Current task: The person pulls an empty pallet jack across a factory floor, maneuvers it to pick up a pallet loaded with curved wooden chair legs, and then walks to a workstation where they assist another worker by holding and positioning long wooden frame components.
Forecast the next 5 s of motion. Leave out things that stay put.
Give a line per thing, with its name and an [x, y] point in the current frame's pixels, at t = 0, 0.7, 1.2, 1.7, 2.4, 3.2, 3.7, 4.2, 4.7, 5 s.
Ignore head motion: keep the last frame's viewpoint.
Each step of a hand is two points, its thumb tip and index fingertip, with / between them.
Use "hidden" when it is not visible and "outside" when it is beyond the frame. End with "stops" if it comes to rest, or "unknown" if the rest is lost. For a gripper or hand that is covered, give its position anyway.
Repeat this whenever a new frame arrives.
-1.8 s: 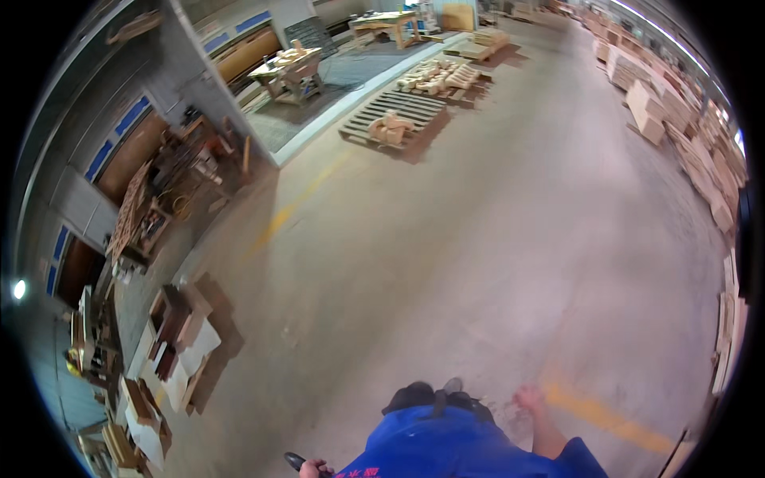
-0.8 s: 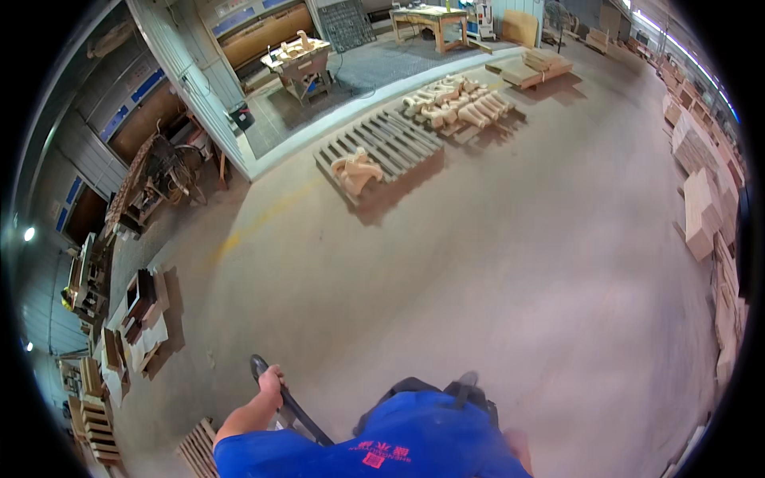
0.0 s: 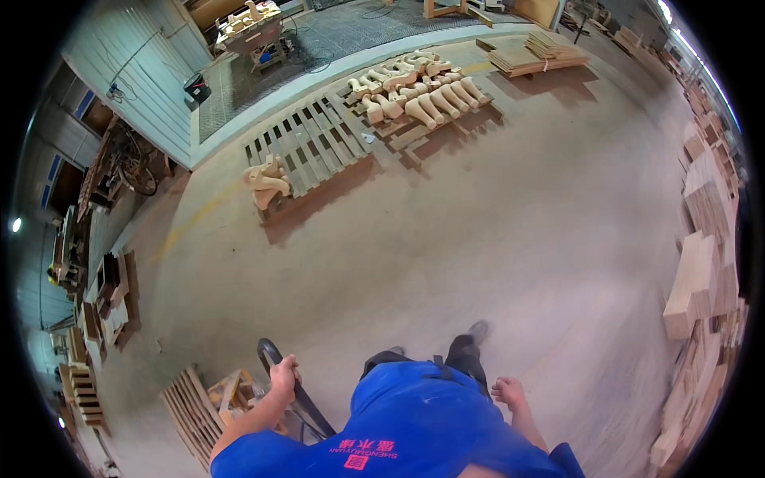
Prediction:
yellow pallet jack with black handle: [249, 404] [407, 302] [474, 270] [607, 227] [618, 206] [607, 116] [601, 121] [595, 141] [591, 182] [583, 159]
empty slatted wooden pallet: [194, 418] [341, 316] [361, 294] [606, 229] [617, 222] [597, 104] [596, 112] [600, 140] [601, 190] [598, 179]
left hand: [293, 356]/[297, 365] [488, 262]/[489, 272] [581, 176]/[575, 188] [636, 263]/[642, 268] [638, 164]/[643, 165] [645, 141]/[651, 141] [637, 184]/[637, 189] [597, 163]/[602, 168] [597, 161]/[600, 166] [596, 129]/[600, 129]
right hand: [499, 381]/[498, 379] [519, 191]/[512, 190] [573, 160]/[562, 160] [570, 147]/[568, 156] [576, 82]/[572, 87] [595, 66]/[592, 73] [624, 111]/[619, 114] [597, 120]/[589, 122] [584, 118]/[578, 120] [561, 74]/[556, 76]

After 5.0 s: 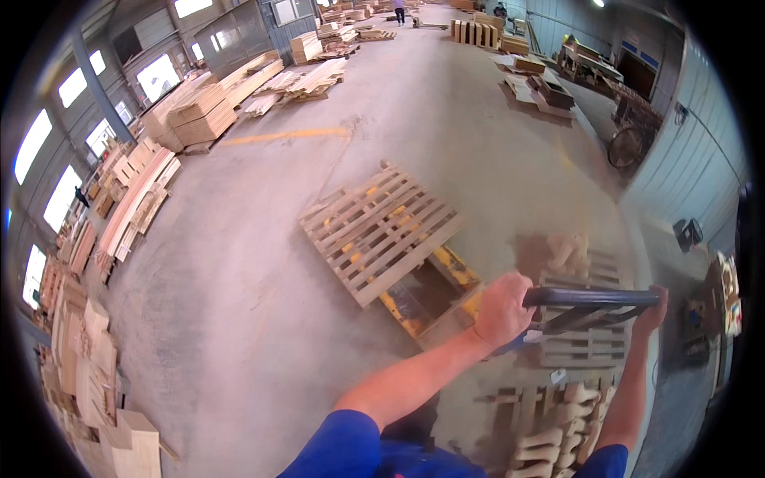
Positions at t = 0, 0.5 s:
yellow pallet jack with black handle: [454, 317] [539, 311]
empty slatted wooden pallet: [380, 229] [457, 233]
left hand: [525, 301]/[521, 294] [611, 303]/[612, 289]
right hand: [657, 299]/[646, 295] [662, 230]/[654, 226]

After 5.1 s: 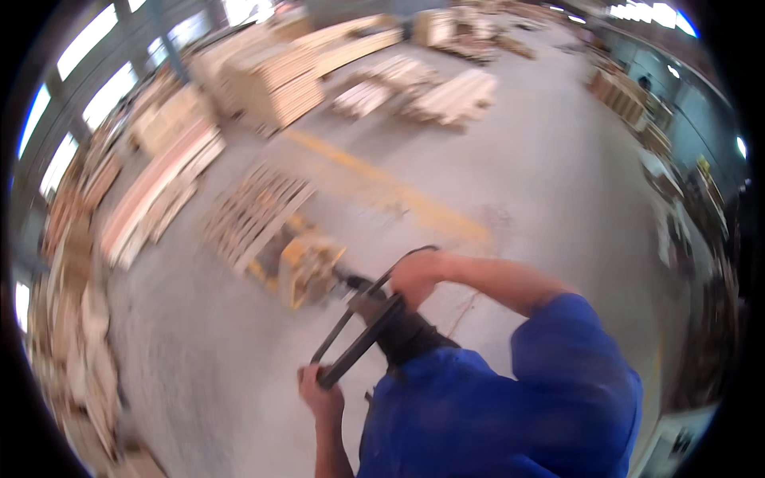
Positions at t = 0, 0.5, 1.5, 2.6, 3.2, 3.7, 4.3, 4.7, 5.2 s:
yellow pallet jack with black handle: [305, 263] [291, 299] [325, 350] outside outside outside outside outside [618, 446]
left hand: [328, 370]/[325, 371] [353, 373]/[349, 372] [397, 407]/[396, 403] outside outside outside outside outside [595, 429]/[593, 431]
right hand: [418, 306]/[412, 298] [440, 307]/[428, 299] [482, 348]/[472, 333] [593, 433]/[594, 437] [633, 418]/[639, 418] [663, 408]/[668, 407] [637, 449]/[640, 451] outside [652, 444]/[658, 442]

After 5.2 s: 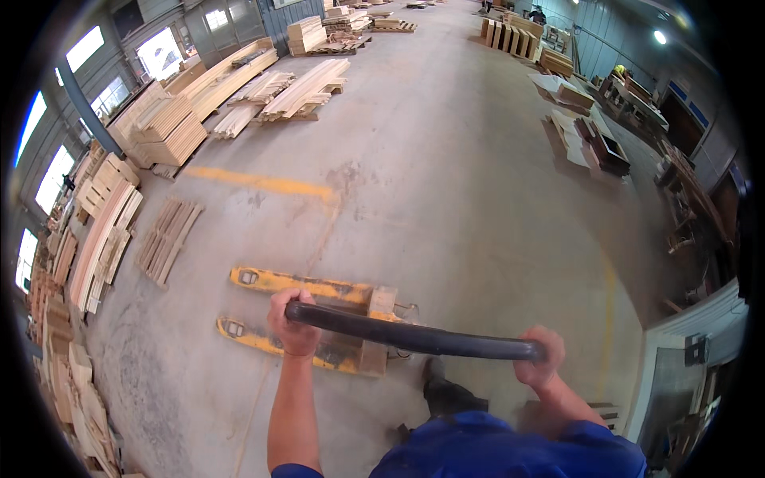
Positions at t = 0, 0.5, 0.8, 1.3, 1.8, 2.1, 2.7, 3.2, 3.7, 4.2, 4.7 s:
yellow pallet jack with black handle: [371, 329] [415, 204] [391, 159] [337, 135] [305, 105] [284, 99] [253, 126] [251, 173] [248, 178] [227, 198] [228, 204]
left hand: [306, 292]/[297, 293] [357, 165]/[350, 168] [358, 122]/[353, 118] [349, 82]/[344, 78] [325, 71]/[321, 69] [299, 73]/[295, 71] [247, 99]/[243, 98] [236, 127]/[233, 127] [242, 140]/[237, 140] [221, 183]/[218, 182] [221, 195]/[219, 194]
right hand: [517, 345]/[525, 339] [507, 161]/[508, 154] [471, 100]/[470, 94] [414, 57]/[410, 55] [325, 47]/[325, 49] [291, 56]/[291, 57] [235, 94]/[233, 94] [215, 130]/[213, 133] [207, 152]/[206, 154] [191, 194]/[190, 195] [190, 203]/[189, 204]

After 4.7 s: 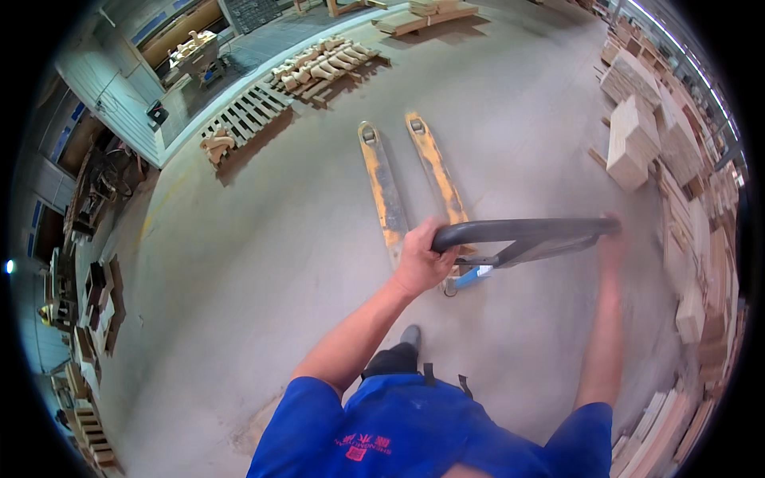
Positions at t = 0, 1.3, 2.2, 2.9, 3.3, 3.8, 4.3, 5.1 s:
yellow pallet jack with black handle: [436, 245] [329, 402] outside hidden hidden hidden hidden hidden
left hand: [455, 240]/[449, 228] [372, 452]/[355, 446] unknown
right hand: [607, 217]/[608, 212] [661, 401]/[661, 400] unknown

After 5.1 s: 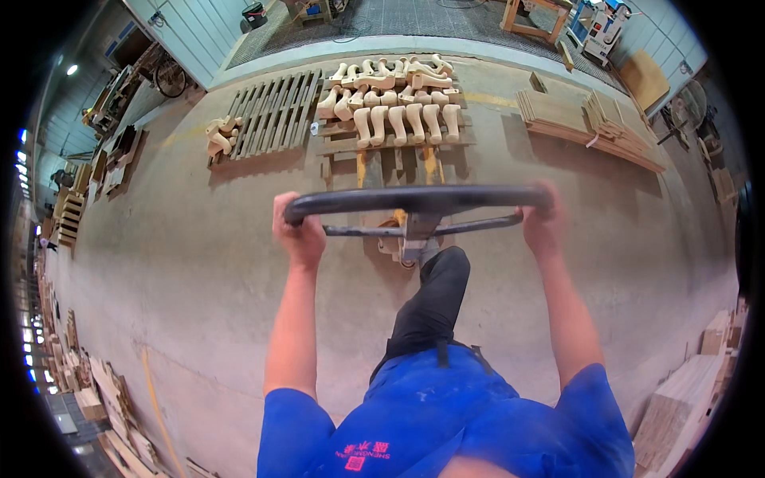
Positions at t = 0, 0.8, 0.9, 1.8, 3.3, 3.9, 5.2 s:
yellow pallet jack with black handle: [404, 209] [390, 164] [394, 161] [443, 148] [499, 132] [508, 142] [427, 159]
pallet loaded with curved wooden chair legs: [391, 108] [391, 108] [391, 108] [391, 108] [512, 82] [516, 87] [360, 72]
left hand: [306, 202]/[301, 199] [330, 212]/[325, 214] [335, 218]/[330, 219] [418, 355]/[412, 346] [496, 225]/[493, 222] [498, 213]/[494, 205] [505, 331]/[507, 315]
right hand: [527, 197]/[527, 188] [509, 204]/[510, 204] [514, 209]/[515, 209] [496, 349]/[499, 340] [542, 204]/[554, 222] [546, 222]/[555, 210] [558, 336]/[566, 289]

